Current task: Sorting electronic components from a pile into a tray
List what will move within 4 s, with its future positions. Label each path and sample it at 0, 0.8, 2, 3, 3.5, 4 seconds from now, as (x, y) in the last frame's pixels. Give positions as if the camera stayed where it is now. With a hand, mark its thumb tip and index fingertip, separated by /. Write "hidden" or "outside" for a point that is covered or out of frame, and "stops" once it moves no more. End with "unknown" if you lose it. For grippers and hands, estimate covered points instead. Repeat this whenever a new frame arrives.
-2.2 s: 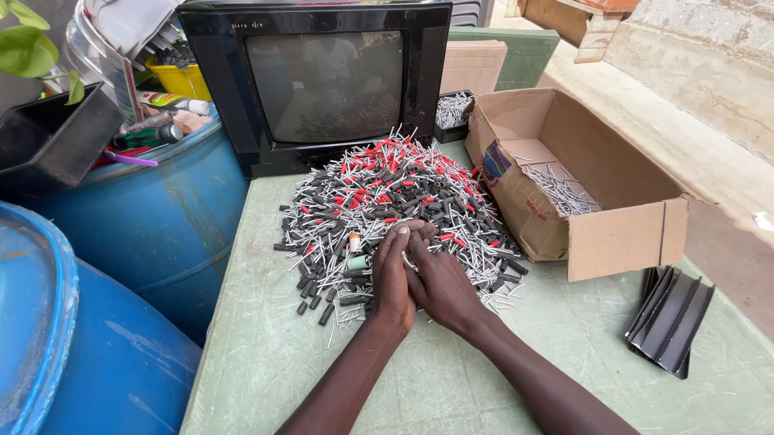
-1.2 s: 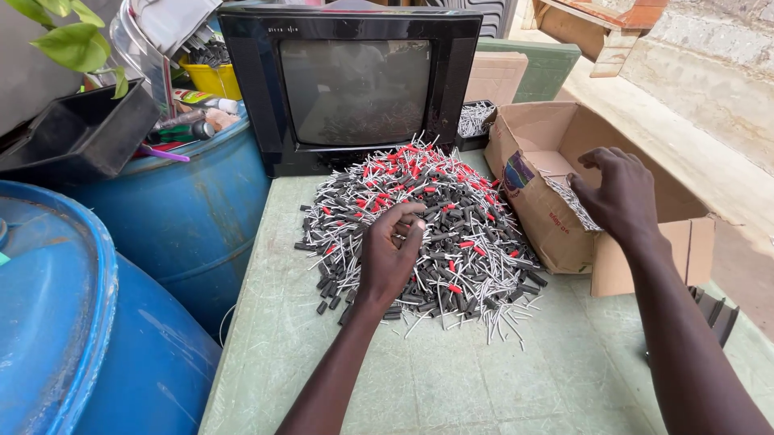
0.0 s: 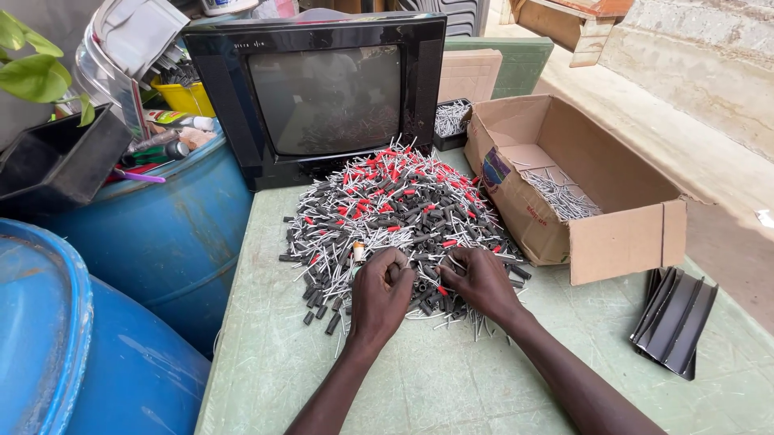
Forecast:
bunch of silver metal pins: hidden (480, 281) (445, 280) (437, 265) (483, 257) (459, 267)
small red plastic sleeve: (443, 290) (458, 290) hidden hidden hidden (433, 332)
left hand: (405, 272)/(407, 277) (437, 280)/(438, 287) (435, 271)/(435, 293) (426, 255)/(432, 265) (419, 262)/(417, 256) (406, 263)/(417, 266)
right hand: (440, 271)/(444, 280) (470, 291)/(471, 288) (439, 284)/(452, 299) (430, 275)/(428, 258) (470, 235)/(471, 250) (447, 274)/(454, 264)

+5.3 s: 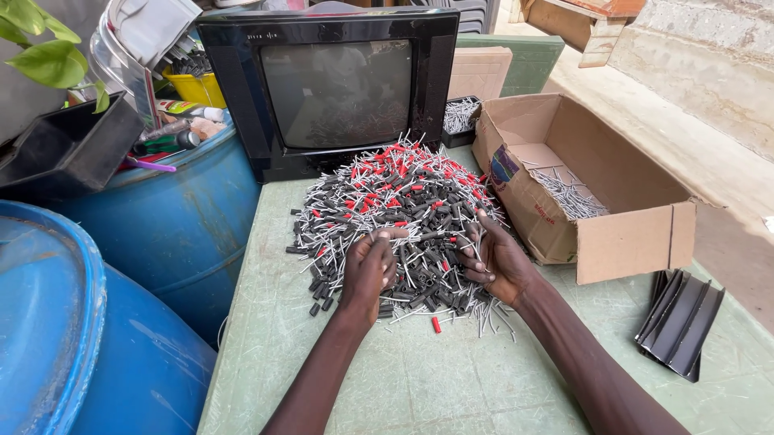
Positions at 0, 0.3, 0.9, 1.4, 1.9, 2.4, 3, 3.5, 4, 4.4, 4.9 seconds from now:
bunch of silver metal pins: (475, 245) (453, 251) (535, 171) hidden hidden hidden hidden hidden hidden hidden hidden
left hand: (382, 239)/(407, 234) (386, 234)/(408, 220) (396, 231)/(390, 197) (391, 246)/(392, 230) (439, 278)/(444, 278) (443, 286)/(442, 295) (437, 260)/(445, 244) (452, 259)/(462, 241) (438, 261)/(457, 247) (449, 259)/(462, 242) (452, 248)/(429, 207)
right hand: (479, 212)/(474, 238) (454, 223)/(460, 260) (519, 167)/(514, 165) (537, 182)/(538, 159) (471, 261)/(492, 251) (469, 256)/(482, 251) (453, 246)/(454, 236) (471, 233)/(466, 232) (473, 276)/(455, 254) (472, 249)/(463, 242) (475, 231)/(467, 218)

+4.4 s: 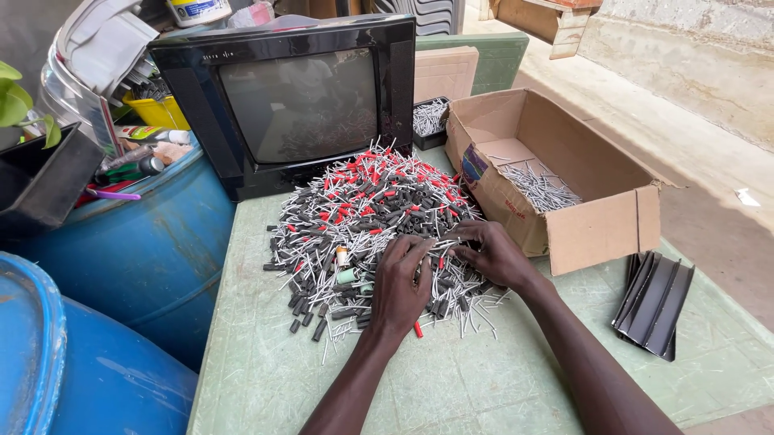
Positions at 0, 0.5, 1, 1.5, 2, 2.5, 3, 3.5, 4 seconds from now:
bunch of silver metal pins: hidden (437, 229) (425, 242) (415, 244) (396, 251) (387, 260) (402, 251) (409, 258) (414, 260)
left hand: (423, 263)/(435, 244) (425, 251)/(399, 212) (425, 253)/(423, 235) (420, 239)/(422, 240) (399, 227)/(400, 235) (379, 240)/(389, 246) (413, 249)/(430, 245) (431, 258)/(436, 264) (440, 254)/(441, 270)
right hand: (446, 251)/(437, 244) (448, 232)/(440, 219) (427, 246)/(421, 242) (429, 238)/(420, 236) (458, 237)/(454, 236) (452, 271)/(459, 269) (456, 224)/(455, 229) (468, 211)/(461, 215) (426, 227)/(423, 240)

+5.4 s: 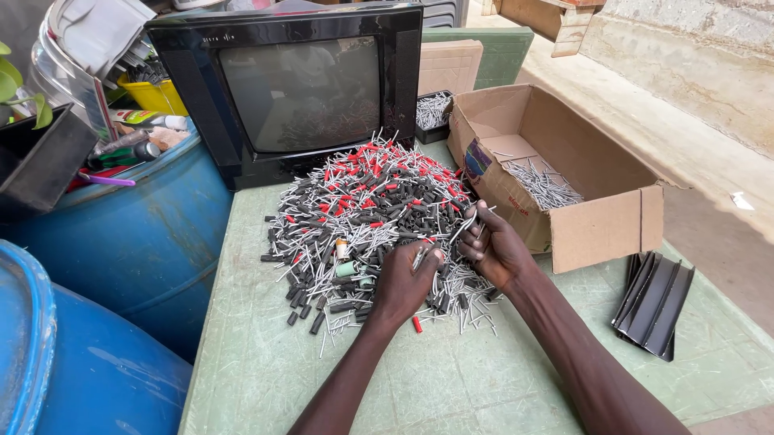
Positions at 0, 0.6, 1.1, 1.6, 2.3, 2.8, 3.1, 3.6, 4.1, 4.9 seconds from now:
bunch of silver metal pins: (421, 255) (407, 251) (403, 252) (399, 251) (390, 267) (403, 252) (413, 250) (577, 104) hidden hidden
left hand: (435, 255)/(441, 267) (419, 250)/(425, 243) (414, 248)/(429, 246) (418, 244)/(435, 241) (370, 233)/(395, 225) (387, 230)/(402, 213) (403, 232)/(398, 204) (403, 232)/(397, 197) (453, 275)/(463, 253) (429, 294)/(429, 294)
right hand: (477, 200)/(465, 212) (466, 245)/(456, 240) (457, 249)/(458, 247) (446, 231)/(452, 243) (405, 243)/(404, 258) (396, 265)/(401, 265) (403, 247)/(399, 254) (570, 102)/(563, 109) (494, 254)/(483, 248) (463, 310)/(459, 298)

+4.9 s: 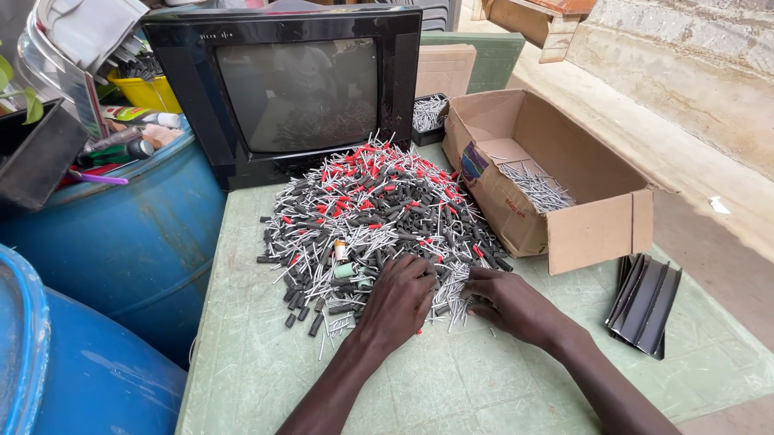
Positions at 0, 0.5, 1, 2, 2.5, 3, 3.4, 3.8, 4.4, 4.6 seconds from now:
bunch of silver metal pins: hidden (461, 275) (486, 256) (479, 252) (475, 250) (495, 248) (491, 259) (451, 253) (506, 201) (585, 101)
left hand: (431, 295)/(431, 295) (435, 291)/(444, 268) (440, 297)/(444, 284) (442, 298)/(440, 292) (454, 300)/(442, 289) (454, 297)/(445, 288) (448, 273)/(446, 275) (430, 248)/(432, 253) (401, 228)/(406, 214) (370, 226)/(377, 206)
right hand: (465, 311)/(461, 299) (463, 280)/(471, 281) (490, 238)/(471, 245) (463, 282)/(465, 279) (465, 255)/(470, 259) (494, 228)/(479, 233) (489, 225)/(494, 254) (457, 235)/(447, 264) (503, 178)/(501, 188) (583, 90)/(587, 97)

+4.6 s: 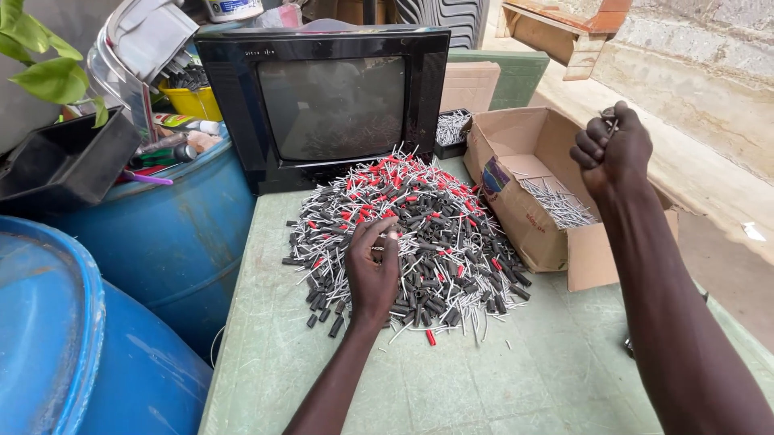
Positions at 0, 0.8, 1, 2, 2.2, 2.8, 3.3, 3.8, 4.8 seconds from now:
bunch of silver metal pins: hidden hidden hidden (495, 277) (500, 282) (477, 283) (476, 279) (474, 275) (509, 287)
small black cylindrical sleeve: hidden hidden hidden (474, 365) (477, 382) hidden hidden hidden hidden
left hand: (392, 237)/(398, 218) (429, 306)/(438, 298) (424, 294)/(435, 290) (462, 325)/(468, 316) (486, 383)/(488, 366) (415, 282)/(420, 269) (449, 313)/(454, 303) (452, 306)/(464, 258) (470, 334)/(489, 334)
right hand: (607, 112)/(610, 119) (473, 314)/(466, 300) (471, 313)/(463, 294) (496, 260)/(483, 264) (490, 261)/(488, 275) (469, 274)/(476, 295) (463, 313)/(473, 304) (480, 285)/(474, 288) (498, 251)/(506, 292)

